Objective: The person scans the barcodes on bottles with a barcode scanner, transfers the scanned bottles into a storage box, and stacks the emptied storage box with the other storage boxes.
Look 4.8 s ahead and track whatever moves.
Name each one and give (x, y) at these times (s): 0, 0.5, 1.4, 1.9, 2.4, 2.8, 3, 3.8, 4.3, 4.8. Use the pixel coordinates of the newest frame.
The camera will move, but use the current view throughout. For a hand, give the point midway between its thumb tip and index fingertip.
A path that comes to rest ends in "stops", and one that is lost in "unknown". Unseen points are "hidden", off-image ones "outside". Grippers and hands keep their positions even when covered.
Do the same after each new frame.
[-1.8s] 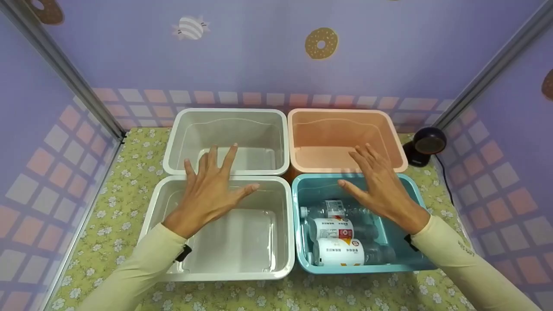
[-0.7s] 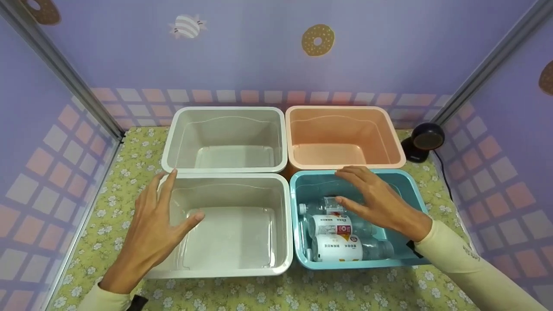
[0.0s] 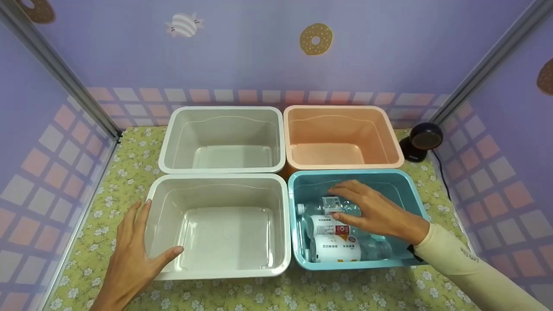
bottle with white and orange label: (349, 249) (349, 249) (350, 248) (350, 243) (354, 227) (359, 216) (360, 213) (357, 196) (364, 189) (381, 180)
left hand: (164, 218) (156, 228) (151, 238) stops
right hand: (327, 202) (329, 224) (337, 248) (339, 239) (346, 220) (353, 209) (356, 205) (352, 194) (362, 188) (381, 180)

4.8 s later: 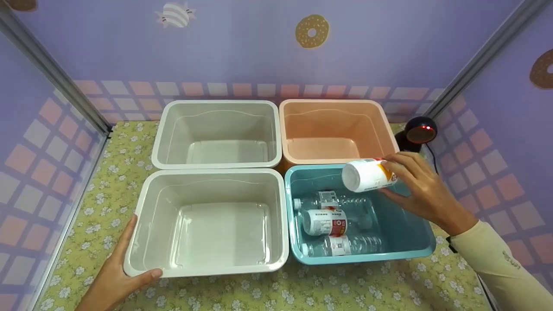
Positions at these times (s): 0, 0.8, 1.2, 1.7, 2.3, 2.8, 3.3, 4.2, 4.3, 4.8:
bottle with white and orange label: (378, 175) (402, 157) (410, 153) (417, 150) (420, 156) (423, 160) (426, 164) (426, 165) (426, 165) (425, 160)
right hand: (378, 174) (399, 156) (409, 153) (415, 152) (418, 155) (422, 158) (424, 162) (424, 163) (423, 162) (423, 156)

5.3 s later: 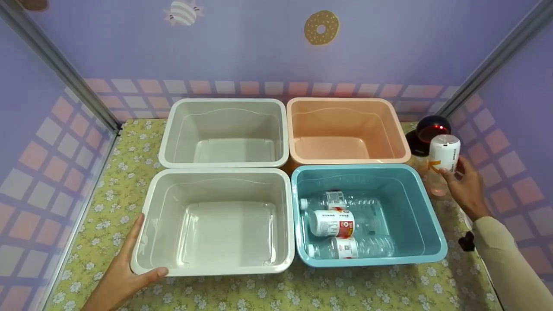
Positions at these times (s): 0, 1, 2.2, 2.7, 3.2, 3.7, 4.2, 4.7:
bottle with white and orange label: (442, 162) (444, 164) (437, 165) (439, 156) (437, 149) (439, 146) (434, 144) (427, 144)
right hand: (444, 157) (444, 159) (436, 162) (439, 155) (440, 150) (444, 147) (437, 145) (431, 143)

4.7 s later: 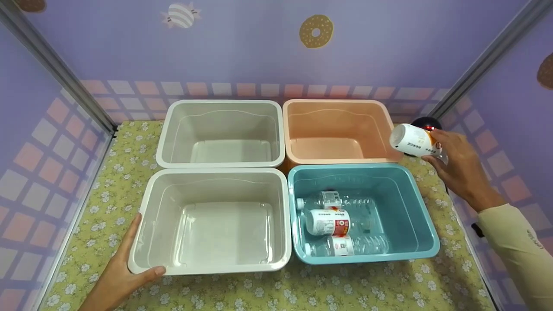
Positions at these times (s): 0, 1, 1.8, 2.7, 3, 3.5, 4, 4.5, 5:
bottle with white and orange label: (419, 143) (395, 139) (374, 141) (359, 141) (352, 142) (344, 144) (340, 144) (337, 144) (333, 145)
right hand: (423, 143) (399, 136) (375, 138) (358, 139) (351, 140) (341, 141) (335, 142) (332, 142) (330, 142)

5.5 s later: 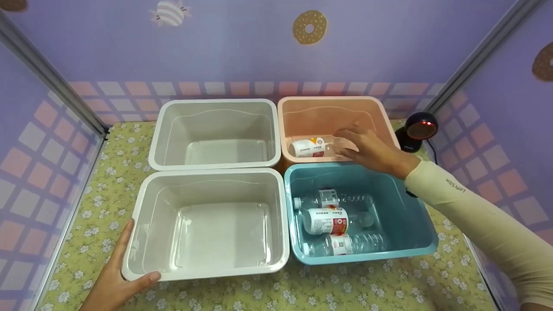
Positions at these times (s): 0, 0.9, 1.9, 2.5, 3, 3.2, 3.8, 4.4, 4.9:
right hand: (331, 141) (327, 168) (329, 197) (328, 203) (329, 211) (329, 214) (328, 215) (331, 218) (332, 210)

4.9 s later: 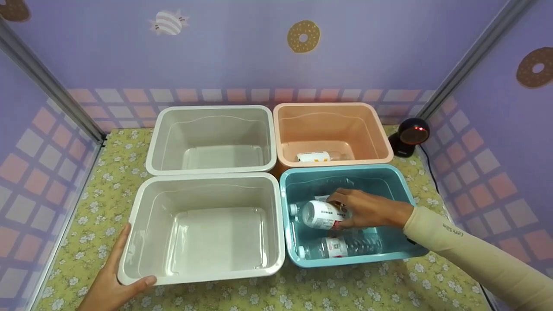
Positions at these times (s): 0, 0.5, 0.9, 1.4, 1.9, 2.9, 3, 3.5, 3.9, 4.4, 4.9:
bottle with white, red and orange label: (336, 217) (339, 210) (341, 204) (344, 194) (350, 185) (366, 167) (367, 167) (377, 161) (384, 160) (391, 156) (397, 154)
right hand: (327, 213) (331, 207) (333, 202) (336, 191) (343, 184) (360, 166) (362, 165) (375, 162) (382, 160) (387, 158) (393, 156)

